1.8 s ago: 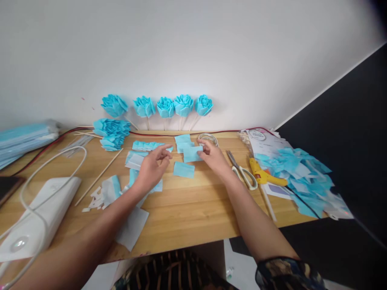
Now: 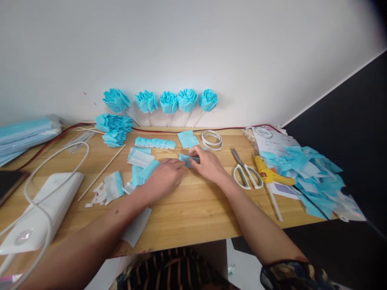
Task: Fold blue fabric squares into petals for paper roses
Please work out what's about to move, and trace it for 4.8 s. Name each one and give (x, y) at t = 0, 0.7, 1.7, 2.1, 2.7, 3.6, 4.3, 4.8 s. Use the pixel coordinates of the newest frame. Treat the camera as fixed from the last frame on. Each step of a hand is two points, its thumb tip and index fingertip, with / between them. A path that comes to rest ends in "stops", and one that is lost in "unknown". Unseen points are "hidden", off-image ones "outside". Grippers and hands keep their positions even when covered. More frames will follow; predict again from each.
blue fabric square: (150, 168) (150, 168) (148, 163) (151, 160) (156, 160) (153, 163) (210, 160) (203, 165)
left hand: (181, 174)/(188, 176) (178, 173)/(186, 173) (146, 153)/(154, 147) (153, 159)/(150, 169) (152, 160)/(149, 170) (154, 163)/(155, 162) (149, 158)/(152, 151) (126, 147)/(126, 136)
right hand: (190, 160)/(188, 155) (195, 157)/(187, 148) (156, 163)/(154, 166) (159, 159)/(164, 166) (162, 159)/(158, 151) (164, 159)/(161, 145) (216, 155)/(214, 146) (200, 148)/(198, 139)

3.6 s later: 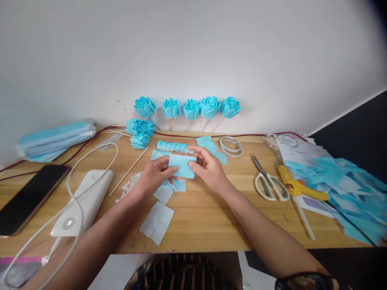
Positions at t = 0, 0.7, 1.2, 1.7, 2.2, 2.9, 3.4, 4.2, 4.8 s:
blue fabric square: (182, 167) (234, 168) (230, 173) stops
blue fabric square with white back: (163, 162) (163, 162) (163, 162) (163, 161) (168, 156) (165, 171) (176, 153) (166, 158) (186, 146)
left hand: (181, 167)/(179, 166) (176, 162)/(176, 155) (155, 150)/(154, 139) (156, 152)/(154, 141) (157, 149)/(155, 140) (160, 157)/(158, 144) (158, 152)/(160, 140) (166, 155)/(165, 142) (163, 154)/(162, 143)
right hand: (189, 163)/(186, 150) (239, 162)/(235, 153) (223, 155)/(220, 146) (175, 160)/(175, 161) (180, 158)/(178, 156) (179, 168)/(172, 160) (186, 152)/(185, 140) (176, 160)/(176, 158) (196, 147)/(196, 148)

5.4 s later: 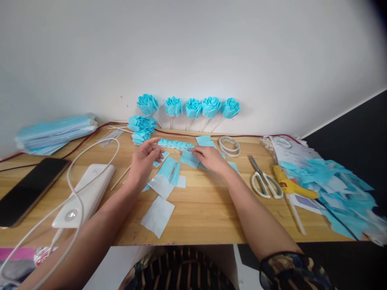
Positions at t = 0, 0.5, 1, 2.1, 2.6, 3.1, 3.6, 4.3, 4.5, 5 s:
blue fabric square: (163, 157) (162, 155) (161, 143) (173, 150) (179, 145) (179, 144) (184, 143) (173, 156) (175, 156) (183, 151)
left hand: (161, 148)/(160, 140) (157, 158)/(159, 159) (160, 150)/(160, 153) (169, 151)/(165, 158) (167, 148)/(167, 155) (168, 152)/(165, 157) (160, 145)/(163, 150) (168, 152)/(166, 159) (169, 152)/(167, 160) (172, 154)/(172, 154)
right hand: (195, 152)/(190, 154) (199, 145)/(191, 140) (185, 149)/(179, 145) (180, 152)/(174, 145) (183, 151)/(179, 146) (185, 151)/(180, 143) (188, 149)/(182, 140) (181, 156)/(172, 155) (180, 155)/(179, 157) (192, 148)/(195, 152)

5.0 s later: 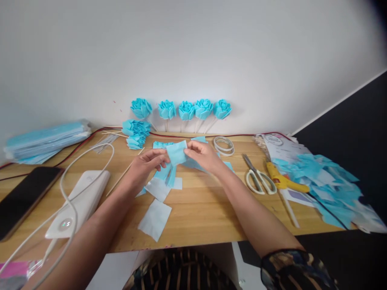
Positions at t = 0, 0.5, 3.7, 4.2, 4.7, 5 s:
blue fabric square: (177, 153) (239, 157) (212, 187) stops
right hand: (187, 149)/(189, 153) (237, 150)/(234, 153) (168, 163)/(166, 165) (159, 169)/(158, 171) (139, 192)/(145, 186) (146, 177)/(145, 181)

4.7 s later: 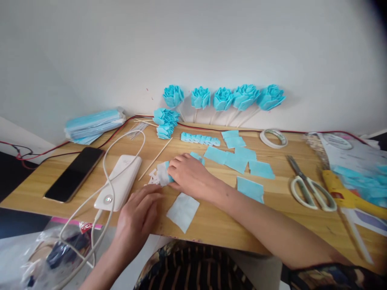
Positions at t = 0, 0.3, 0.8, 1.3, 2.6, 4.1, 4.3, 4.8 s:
blue and white fabric square: (164, 173) (165, 172) (169, 173) (186, 156) (222, 143) (254, 140) (253, 143) (256, 144)
left hand: (154, 203)/(163, 199) (158, 200)/(165, 198) (158, 204)/(166, 201) (178, 161)/(181, 153) (188, 150)/(189, 153) (184, 149)/(186, 143) (184, 149)/(186, 144) (187, 152)/(189, 146)
right hand: (168, 183)/(173, 177) (175, 169)/(174, 173) (169, 171)/(168, 175) (190, 155)/(189, 155) (229, 144)/(224, 137) (263, 136)/(254, 136) (259, 144)/(252, 144) (217, 161)/(205, 158)

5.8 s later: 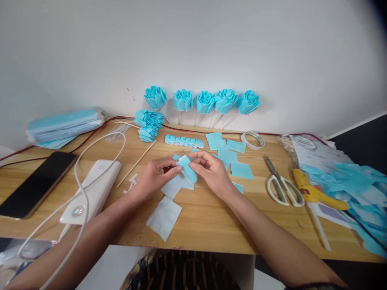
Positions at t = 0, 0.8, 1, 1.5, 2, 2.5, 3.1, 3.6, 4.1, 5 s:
blue fabric square: (187, 168) (188, 169) (189, 166) (190, 166) (252, 161) (256, 160) (256, 166) stops
left hand: (183, 168)/(181, 174) (180, 169)/(176, 177) (179, 167)/(175, 176) (179, 166)/(175, 175) (179, 165)/(178, 168) (174, 159)/(175, 159) (167, 156)/(171, 150) (175, 159)/(176, 151) (174, 158)/(172, 162) (173, 158)/(171, 153)
right hand: (190, 164)/(189, 158) (187, 171)/(190, 168) (190, 167)/(190, 153) (195, 160)/(193, 147) (255, 156)/(248, 146) (259, 154)/(251, 146) (185, 159)/(185, 158) (185, 161)/(180, 159) (184, 156)/(178, 153) (191, 149)/(180, 157)

